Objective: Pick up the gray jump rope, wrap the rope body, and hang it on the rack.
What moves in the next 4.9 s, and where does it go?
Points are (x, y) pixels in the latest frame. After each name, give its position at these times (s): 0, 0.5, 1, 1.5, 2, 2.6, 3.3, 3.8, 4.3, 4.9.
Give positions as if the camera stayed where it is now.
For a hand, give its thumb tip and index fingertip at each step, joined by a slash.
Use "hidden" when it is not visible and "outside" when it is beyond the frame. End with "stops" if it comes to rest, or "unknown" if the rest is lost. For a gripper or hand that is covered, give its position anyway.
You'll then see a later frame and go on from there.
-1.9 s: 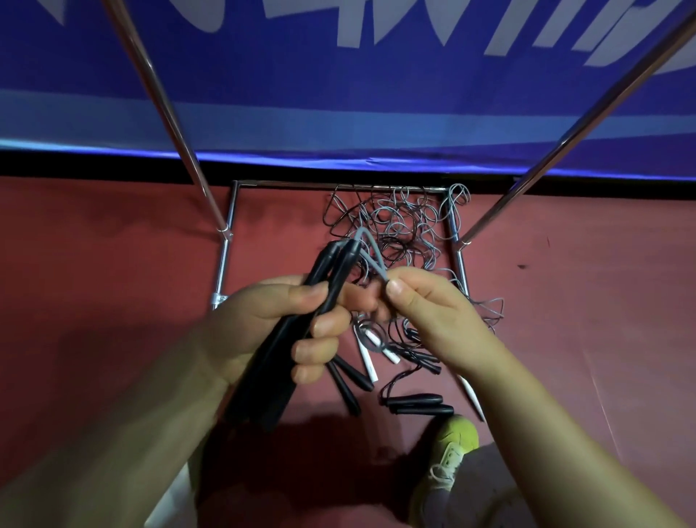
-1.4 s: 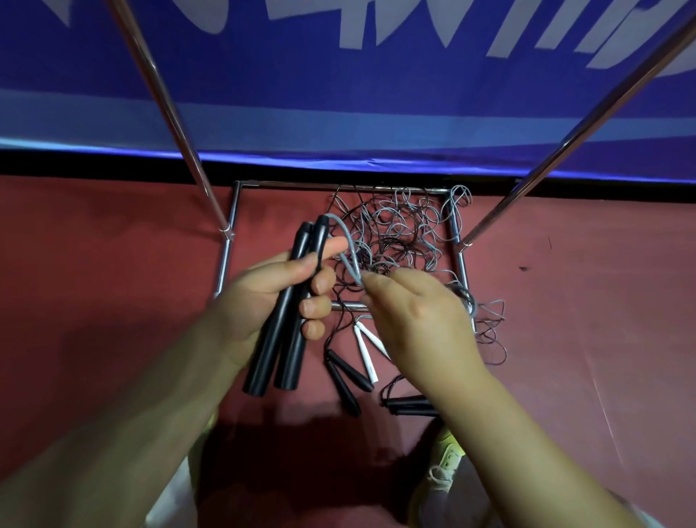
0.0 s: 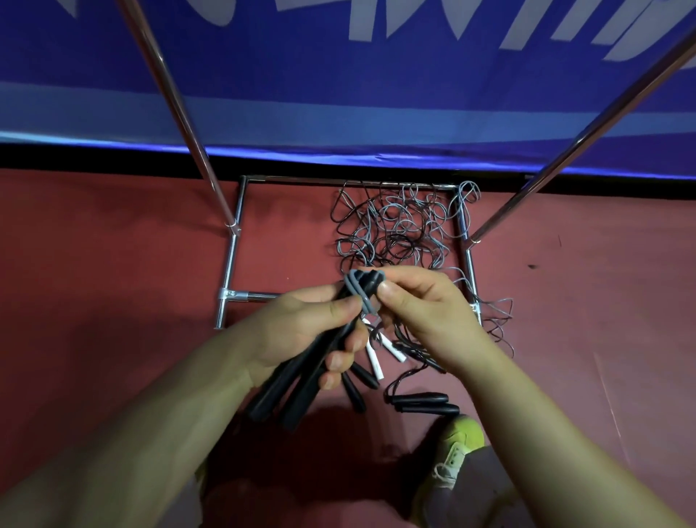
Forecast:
gray jump rope with black handles: (332, 324) (336, 317) (320, 303) (325, 317) (310, 311) (380, 354) (344, 320) (349, 306) (353, 294) (367, 308)
left hand: (377, 302)/(388, 303) (364, 285)/(364, 284) (339, 271)/(335, 292) (348, 289)/(349, 311) (334, 278)/(332, 297) (390, 364)/(381, 372) (366, 299)/(365, 312) unknown
right hand: (373, 282)/(353, 274) (363, 277)/(381, 316) (352, 301)/(348, 304) (369, 307)/(360, 272) (362, 316)/(372, 312) (373, 321)/(395, 324) (375, 280)/(386, 320) unknown

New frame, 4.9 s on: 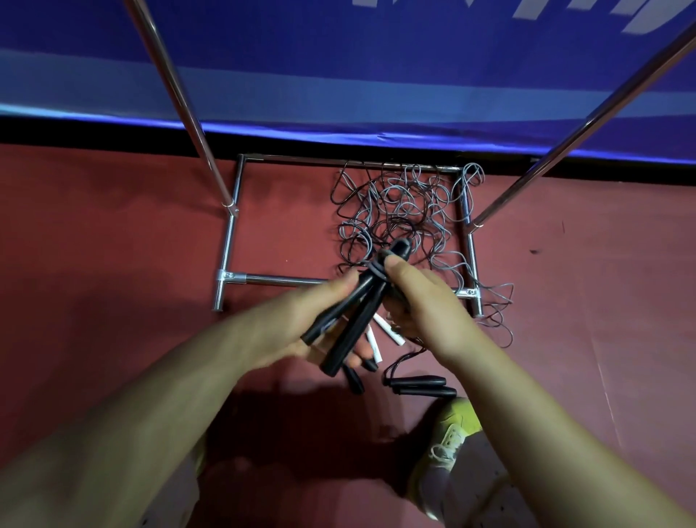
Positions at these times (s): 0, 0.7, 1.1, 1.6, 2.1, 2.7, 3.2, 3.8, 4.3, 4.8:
gray jump rope with black handles: (370, 288) (369, 275) (362, 283) (377, 268) (371, 275) (358, 275) (364, 279) (363, 271) (344, 241) (347, 256)
left hand: (371, 275)/(373, 324) (352, 268)/(336, 315) (356, 289)/(326, 295) (343, 258)/(380, 307) (354, 261)/(357, 321) (349, 278)/(330, 290) (352, 271)/(368, 316) (349, 265)/(357, 329) (324, 237)/(345, 298) (331, 247)/(341, 303)
right hand: (384, 259)/(393, 312) (386, 247)/(380, 295) (377, 247)/(368, 305) (395, 243)/(382, 298) (379, 248)/(390, 307) (386, 248)/(367, 284) (378, 264)/(376, 273) (391, 241)/(392, 289) (388, 265)/(369, 292) (370, 279)/(385, 302)

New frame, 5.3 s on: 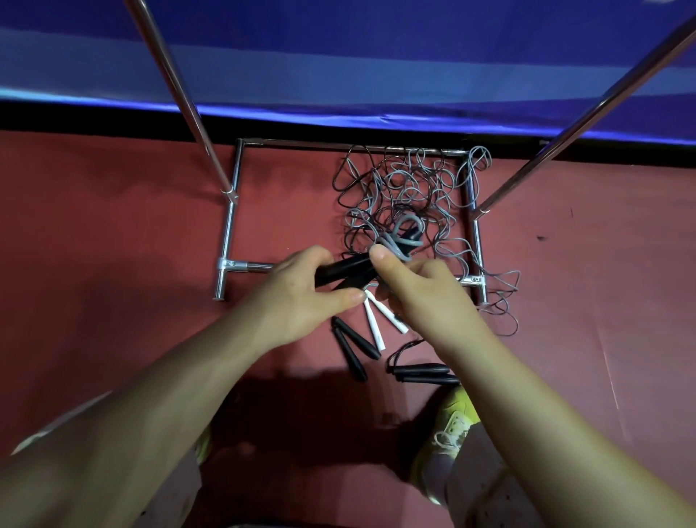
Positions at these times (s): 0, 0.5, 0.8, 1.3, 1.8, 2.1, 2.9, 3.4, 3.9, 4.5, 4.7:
gray jump rope with black handles: (364, 262) (374, 250) (372, 262) (349, 219) (339, 209) (328, 195) (348, 234) (353, 257) (365, 270) (363, 251) (359, 240)
left hand: (362, 289)/(338, 278) (358, 240)/(398, 299) (368, 256)/(352, 319) (328, 215)/(349, 289) (315, 205)/(352, 257) (299, 195)/(349, 227) (328, 229)/(338, 269) (354, 279)/(335, 266) (359, 265)/(376, 300) (350, 258)/(362, 269) (350, 249)/(369, 261)
right hand: (370, 244)/(391, 303) (384, 236)/(373, 270) (379, 246)/(383, 296) (387, 277)/(360, 309) (402, 251)/(396, 246) (382, 250)/(369, 266) (397, 245)/(393, 275) (374, 246)/(373, 298) (382, 244)/(396, 291) (382, 240)/(385, 281) (395, 240)/(371, 275)

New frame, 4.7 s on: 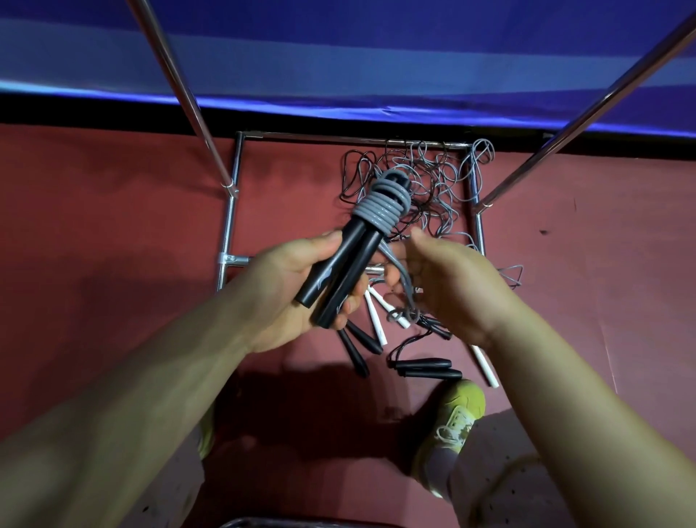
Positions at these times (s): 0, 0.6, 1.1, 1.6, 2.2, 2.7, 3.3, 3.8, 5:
gray jump rope with black handles: (364, 234) (346, 207) (343, 207) (334, 219) (365, 255) (371, 251) (370, 324) (379, 267) (347, 322)
left hand: (356, 243)/(374, 255) (323, 212)/(363, 232) (320, 217)/(360, 235) (321, 223)/(343, 239) (365, 291)/(363, 260) (367, 241)/(397, 286) (350, 283)/(346, 269) (363, 269)/(371, 262) (344, 149)/(369, 174)
right hand: (400, 234)/(376, 270) (397, 252)/(351, 341) (405, 292)/(376, 295) (386, 253)/(373, 277) (378, 242)/(376, 303) (385, 233)/(381, 287) (406, 233)/(402, 278) (405, 236)/(405, 286) (343, 315)/(347, 331)

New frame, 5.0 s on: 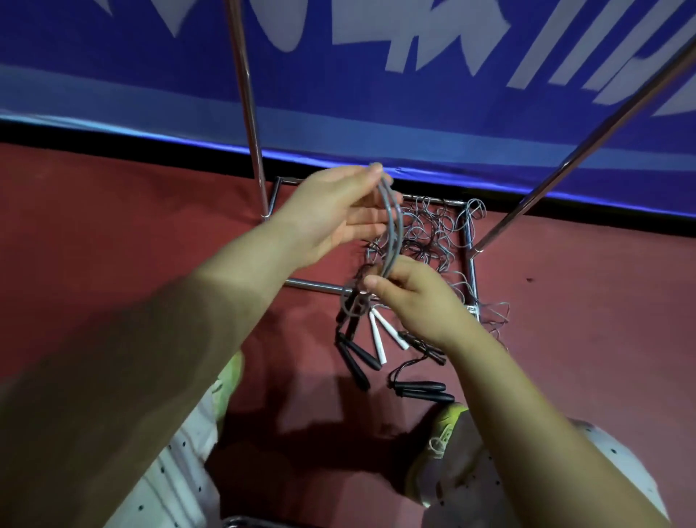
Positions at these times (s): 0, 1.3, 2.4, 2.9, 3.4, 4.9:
gray jump rope with black handles: (370, 278) (348, 347) (332, 278) (329, 296) (361, 315) (327, 277)
left hand: (379, 170)/(391, 184) (355, 389)/(367, 355) (355, 274)/(360, 277) (350, 305)/(358, 302) (373, 327)/(380, 331) (336, 281)/(337, 277)
right hand: (366, 279)/(367, 292) (379, 305)/(405, 330) (384, 276)/(375, 310) (376, 299)/(369, 297) (380, 269)/(383, 293) (363, 322)/(382, 330)

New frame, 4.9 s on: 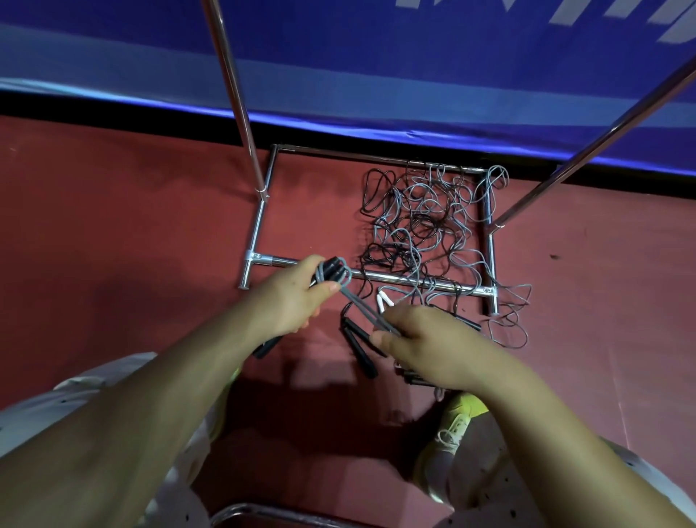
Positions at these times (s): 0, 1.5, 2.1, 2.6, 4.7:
gray jump rope with black handles: (324, 277) (351, 283) (347, 289) (343, 282) (371, 276)
left hand: (336, 279)/(336, 273) (365, 264)/(364, 272) (364, 264)/(370, 276) (357, 292)/(352, 291) (370, 283)/(376, 314)
right hand: (367, 333)/(390, 343) (388, 273)/(368, 343) (377, 284)/(377, 306) (369, 297)/(376, 334) (388, 246)/(401, 293)

